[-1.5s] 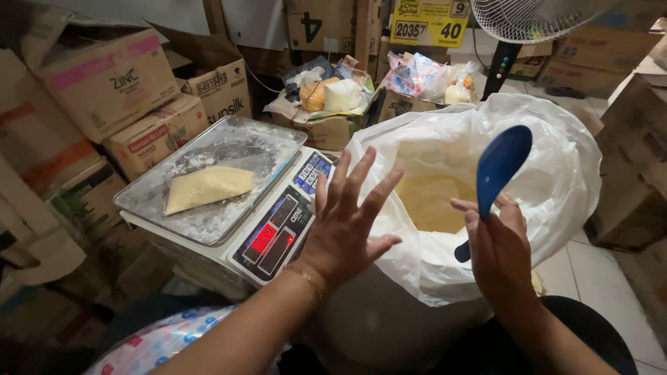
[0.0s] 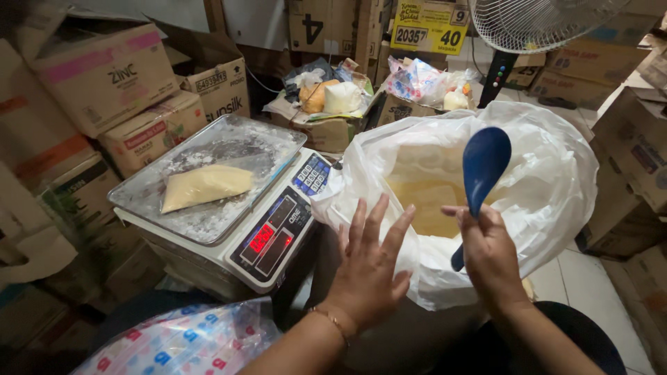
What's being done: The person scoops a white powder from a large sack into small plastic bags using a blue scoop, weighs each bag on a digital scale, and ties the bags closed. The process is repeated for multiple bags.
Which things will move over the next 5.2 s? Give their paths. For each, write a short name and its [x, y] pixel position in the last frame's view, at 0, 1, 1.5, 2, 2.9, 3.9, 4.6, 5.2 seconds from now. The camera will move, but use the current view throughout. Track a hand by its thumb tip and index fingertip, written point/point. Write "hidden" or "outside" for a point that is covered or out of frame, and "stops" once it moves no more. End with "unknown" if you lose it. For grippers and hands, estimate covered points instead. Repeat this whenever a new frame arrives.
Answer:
blue plastic scoop: [482, 179] [413, 99] [394, 124] [414, 165] [393, 165] [287, 157] [293, 144] [269, 169]
small clear bag of pale yellow powder: [206, 186] [206, 186] [206, 186] [206, 186] [206, 186] [207, 182] [183, 185] [221, 180]
left hand: [410, 271]/[411, 205] [347, 170]/[334, 107] [336, 224]/[317, 166] [393, 281]/[390, 230] [390, 289]/[389, 255] [204, 199]/[202, 188] [243, 168]/[252, 154] [197, 184]/[196, 168]
right hand: [465, 206]/[451, 204] [401, 136]/[383, 149] [385, 168]/[369, 178] [411, 197]/[395, 206] [416, 192]/[400, 200] [319, 148]/[321, 160] [311, 131]/[324, 134] [290, 155]/[300, 160]

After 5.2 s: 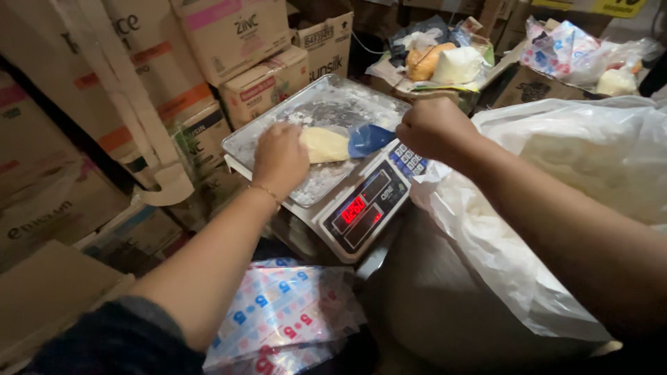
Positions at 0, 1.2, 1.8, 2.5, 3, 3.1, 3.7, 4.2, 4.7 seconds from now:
blue plastic scoop: [375, 140] [364, 140] [448, 117] [635, 186] [574, 205] [545, 215] [536, 200] [501, 143] [375, 139]
small clear bag of pale yellow powder: [323, 144] [280, 153] [310, 154] stops
left hand: [302, 145]/[302, 128] [337, 158]/[324, 118] [375, 169]/[359, 124] [533, 294]/[549, 245] [506, 303]/[518, 254] [495, 304]/[508, 255] [477, 267]/[487, 217] [454, 245]/[448, 194] [391, 237]/[372, 187]
right hand: [402, 128]/[411, 135] [404, 150]/[395, 159] [495, 146]/[480, 147] outside/[666, 219] [613, 224]/[610, 224] [584, 222]/[581, 224] [576, 223]/[562, 221] [563, 164]/[550, 174] [411, 137]/[411, 137]

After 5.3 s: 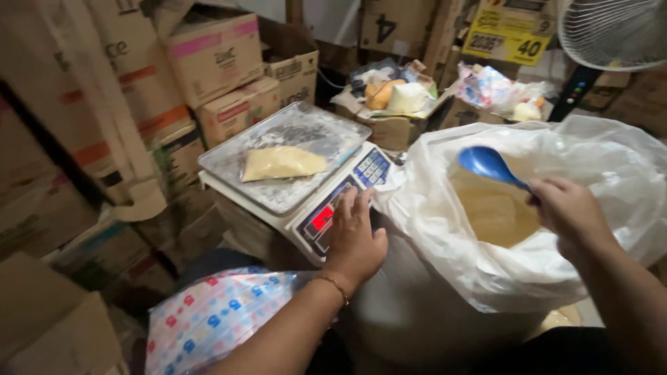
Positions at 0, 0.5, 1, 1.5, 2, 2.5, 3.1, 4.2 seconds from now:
left hand: [381, 229]/[367, 188] [435, 175]/[425, 143] [454, 51]/[403, 18] [453, 153]/[407, 131] [579, 173]/[522, 155] [463, 169]/[423, 146] [253, 136]/[268, 154] [269, 160]/[257, 140]
right hand: [531, 187]/[524, 197] [526, 135]/[533, 134] [616, 41]/[579, 65] [567, 128]/[547, 141] outside/[642, 140] [520, 149]/[497, 147] [408, 184]/[410, 196] [314, 140]/[320, 145]

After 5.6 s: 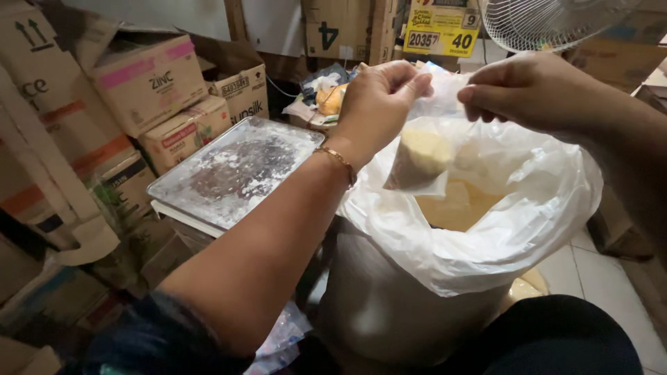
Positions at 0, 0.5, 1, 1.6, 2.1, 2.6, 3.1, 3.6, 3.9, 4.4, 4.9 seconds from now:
small clear bag of pale yellow powder: [423, 154] [437, 184] [429, 226] [426, 236] [435, 237] [456, 214] [440, 232] [455, 223] [454, 208] [449, 215] [444, 222]
left hand: [429, 75]/[429, 87] [447, 106]/[442, 116] [447, 171]/[441, 175] [451, 222]/[451, 217] [449, 210]/[444, 222] [455, 205]/[448, 225] [458, 191]/[455, 200] [499, 169]/[494, 172] [452, 193]/[458, 196] [472, 201]/[479, 206] [466, 144]/[464, 147]
right hand: [466, 96]/[468, 115] [505, 108]/[492, 120] [448, 200]/[441, 188] [429, 199]/[431, 197] [465, 190]/[462, 192] [493, 182]/[486, 179] [459, 237]/[450, 211] [463, 195]/[462, 187] [440, 206]/[443, 204] [439, 206]/[433, 206] [452, 165]/[444, 165]

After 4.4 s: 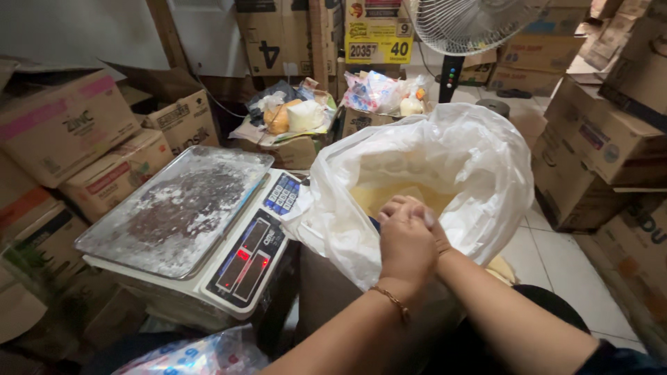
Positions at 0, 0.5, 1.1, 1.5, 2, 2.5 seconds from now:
small clear bag of pale yellow powder: [398, 226] [391, 236] [393, 248] [419, 225] hidden hidden
left hand: [417, 209]/[425, 212] [399, 155]/[400, 157] [414, 217]/[410, 234] [414, 227]/[411, 240] [417, 232]/[412, 246] [415, 229]/[409, 246]
right hand: [392, 215]/[387, 215] [391, 176]/[386, 176] [428, 179]/[437, 196] [431, 157]/[443, 125] [492, 136]/[495, 124] outside/[663, 170]

